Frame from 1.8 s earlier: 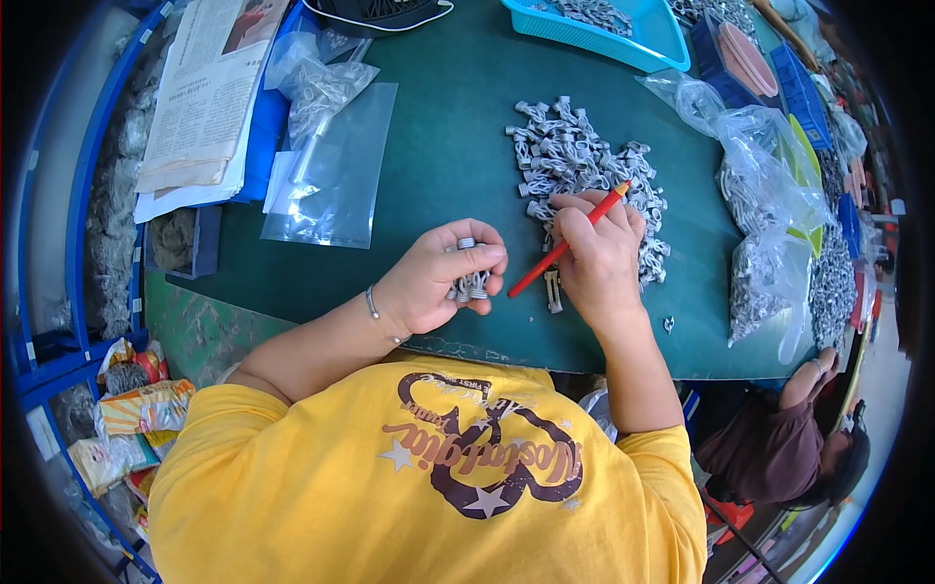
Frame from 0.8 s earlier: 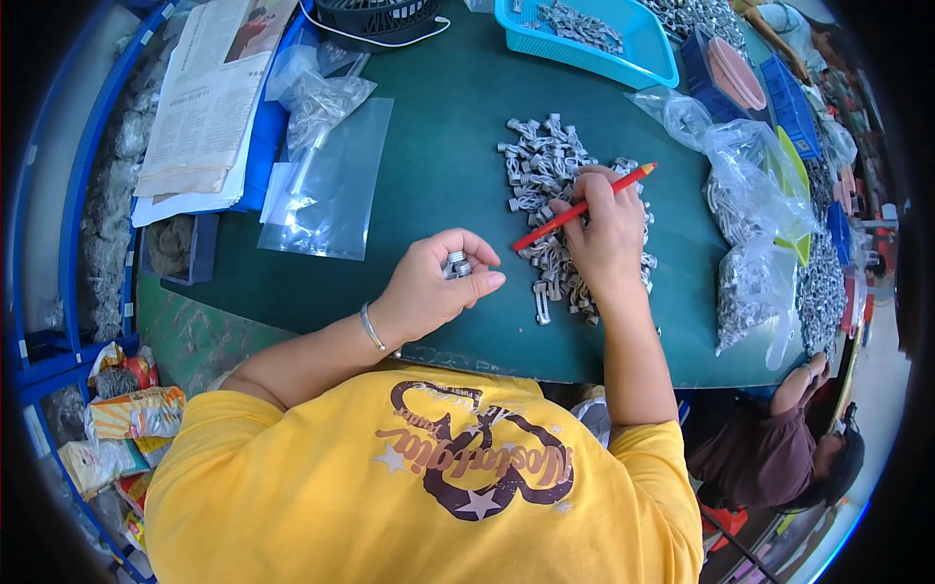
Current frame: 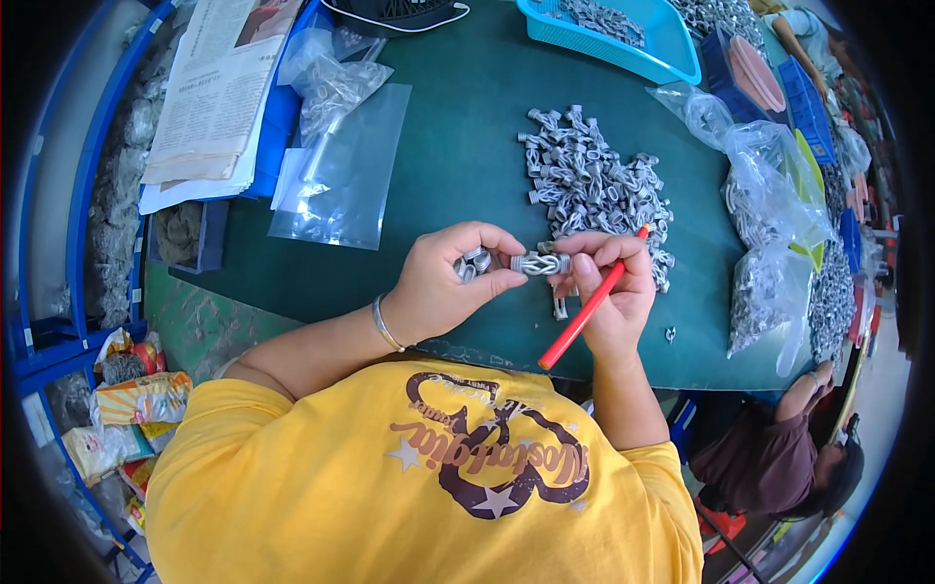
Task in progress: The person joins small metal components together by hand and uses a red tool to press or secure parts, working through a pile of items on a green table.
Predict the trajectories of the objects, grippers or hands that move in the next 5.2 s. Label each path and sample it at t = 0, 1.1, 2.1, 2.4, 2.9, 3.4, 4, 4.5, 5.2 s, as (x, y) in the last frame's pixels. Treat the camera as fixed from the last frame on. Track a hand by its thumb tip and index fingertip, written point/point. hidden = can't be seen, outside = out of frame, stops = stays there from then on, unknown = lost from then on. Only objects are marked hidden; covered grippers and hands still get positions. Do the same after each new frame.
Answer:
red pencil: (595, 298) (503, 306) (651, 432) (647, 365) (598, 329) (584, 325) (594, 336) (669, 324) (688, 300)
silver knot-shaped metal part: (560, 304) hidden hidden (572, 292) (562, 287) (560, 290) (561, 294) (664, 291) hidden
left hand: (517, 278)/(517, 253) (472, 198)/(548, 240) (548, 314)/(563, 306) (553, 266)/(564, 263) (538, 278)/(549, 256) (546, 298)/(554, 274) (539, 289)/(542, 272) (529, 291)/(531, 283) (556, 215)/(561, 206)
right hand: (579, 258)/(600, 257) (469, 309)/(485, 278) (654, 413)/(659, 417) (632, 337)/(651, 340) (578, 299)/(602, 304) (556, 300)/(589, 303) (555, 305)/(612, 307) (662, 287)/(679, 279) (680, 269)/(689, 269)

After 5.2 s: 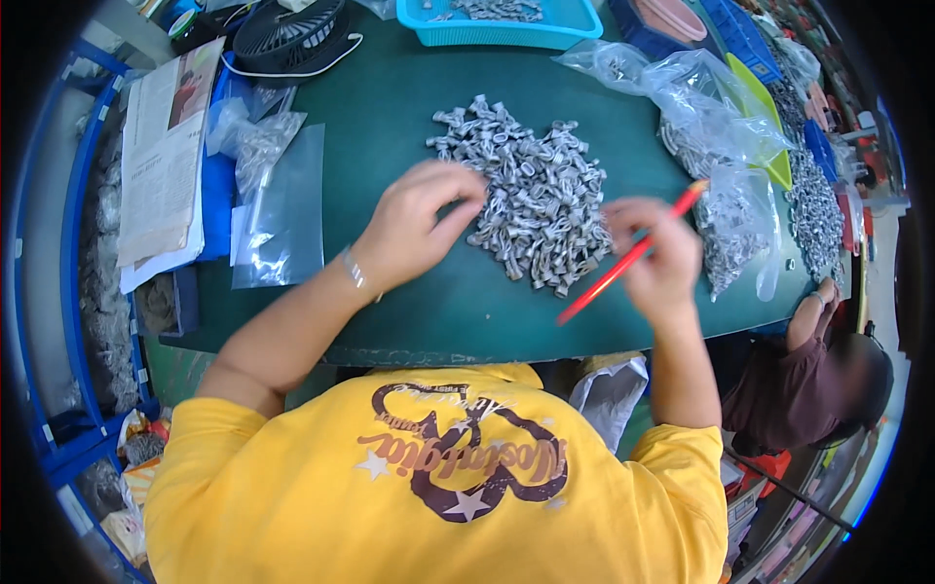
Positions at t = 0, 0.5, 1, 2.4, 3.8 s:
red pencil: (634, 253) (536, 297) (567, 300) (548, 309) (537, 250)
pile of silver metal parts: (529, 190) (539, 194) (506, 236) (489, 225) (455, 247)
silver knot-shaped metal part: hidden hidden (524, 279) (495, 278) hidden
left hand: (475, 206)/(477, 196) (524, 181)/(533, 149) (435, 271)/(460, 232) (474, 288)/(470, 265) (520, 136)/(540, 147)
right hand: (618, 223)/(625, 220) (526, 281)/(532, 281) (551, 289)/(561, 287) (500, 295)/(551, 278) (502, 237)/(515, 210)

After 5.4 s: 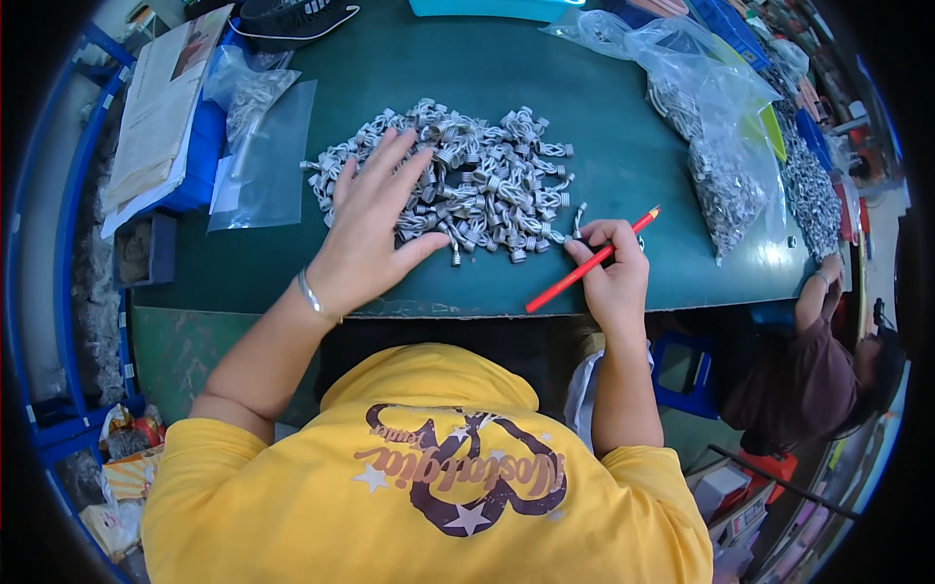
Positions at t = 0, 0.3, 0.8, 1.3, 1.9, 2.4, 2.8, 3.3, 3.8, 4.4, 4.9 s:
red pencil: (593, 260) (606, 305) (552, 324) (531, 323) (531, 315) (494, 288) (508, 303) (520, 310) (516, 325) (494, 282) (526, 306)
silver knot-shaped metal part: (579, 223) (560, 241) (474, 298) (475, 297) (475, 290) (402, 279) (395, 283) (396, 293) (394, 284) hidden hidden
silver knot-shaped metal part: hidden hidden (449, 247) (449, 247) (449, 247) (449, 247) (448, 269) (451, 288) (452, 283) hidden hidden
handful of silver metal parts: hidden hidden hidden hidden hidden hidden hidden hidden hidden (381, 269) (394, 286)
left hand: (431, 240)/(430, 152) (456, 302)/(457, 247) (451, 312)/(452, 286) (452, 316)/(450, 285) (450, 315)/(445, 290) (424, 274)/(436, 279) (435, 291)/(434, 253) (441, 304)/(433, 275) (431, 292)/(433, 273) (411, 265)/(406, 259) (437, 290)/(433, 267)
right hand: (575, 243)/(597, 242) (580, 259)/(600, 264) (507, 285)/(526, 277) (490, 307)/(531, 293) (491, 299)/(543, 275) (468, 275)/(490, 275) (469, 276)/(497, 283) (485, 282)/(511, 273) (465, 312)/(517, 299) (476, 261)/(479, 259) (487, 264)/(511, 257)

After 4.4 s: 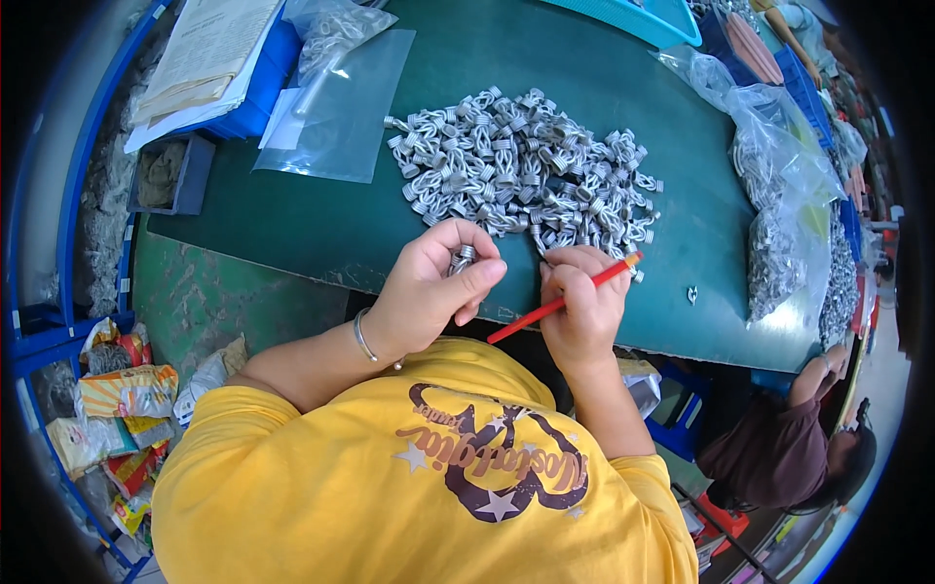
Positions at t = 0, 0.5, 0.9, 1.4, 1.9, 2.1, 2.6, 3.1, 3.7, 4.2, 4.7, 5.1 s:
red pencil: (565, 299) (599, 336) (584, 330) (567, 352) (547, 284) (566, 314) (580, 322) (578, 288) (612, 308) (589, 328) (574, 347) (581, 245)
handful of silver metal parts: (462, 261) (469, 281) (471, 285) (467, 298) (442, 261) (457, 274) (469, 288) (466, 277) (472, 267) (479, 281) (477, 282) (470, 268)
silver knot-shaped metal part: hidden (536, 288) (541, 288) (506, 286) hidden hidden hidden hidden hidden hidden hidden hidden
silver knot-shaped metal part: hidden hidden hidden hidden (507, 249) (514, 275) (536, 287) hidden hidden hidden hidden hidden
silver knot-shaped metal part: hidden hidden hidden hidden hidden hidden hidden hidden (554, 256) (543, 281) (518, 272) hidden
left hand: (497, 266)/(490, 257) (514, 297)/(515, 272) (522, 301)/(524, 272) (510, 287)/(517, 269) (485, 262)/(480, 236) (500, 285)/(495, 255) (519, 304)/(514, 273) (493, 253)/(500, 245) (520, 284)/(518, 246) (529, 292)/(530, 261) (504, 247)/(525, 248) (474, 220)/(504, 229)
right hand: (549, 271)/(560, 274) (573, 284)/(596, 283) (550, 304)/(592, 299) (531, 304)/(570, 320) (526, 264)/(540, 264) (546, 276)/(574, 271) (545, 300)/(587, 298) (551, 254)/(576, 262) (581, 248)/(609, 257) (556, 292)/(592, 290) (524, 312)/(574, 328) (571, 227)/(581, 229)

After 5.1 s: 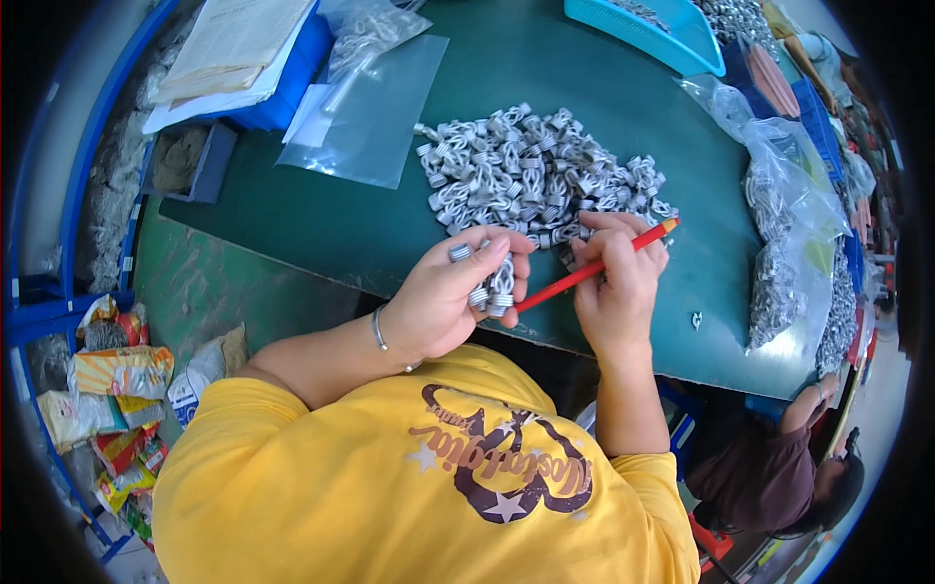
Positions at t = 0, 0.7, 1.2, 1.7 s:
red pencil: (596, 266) (604, 342) (604, 341) (607, 310)
left hand: (497, 236)/(524, 246) (534, 294)/(540, 268) (535, 312)/(537, 280) (505, 273)/(505, 268)
right hand: (588, 247)/(598, 251) (583, 298)/(617, 308) (568, 312)/(617, 321) (580, 280)/(608, 292)

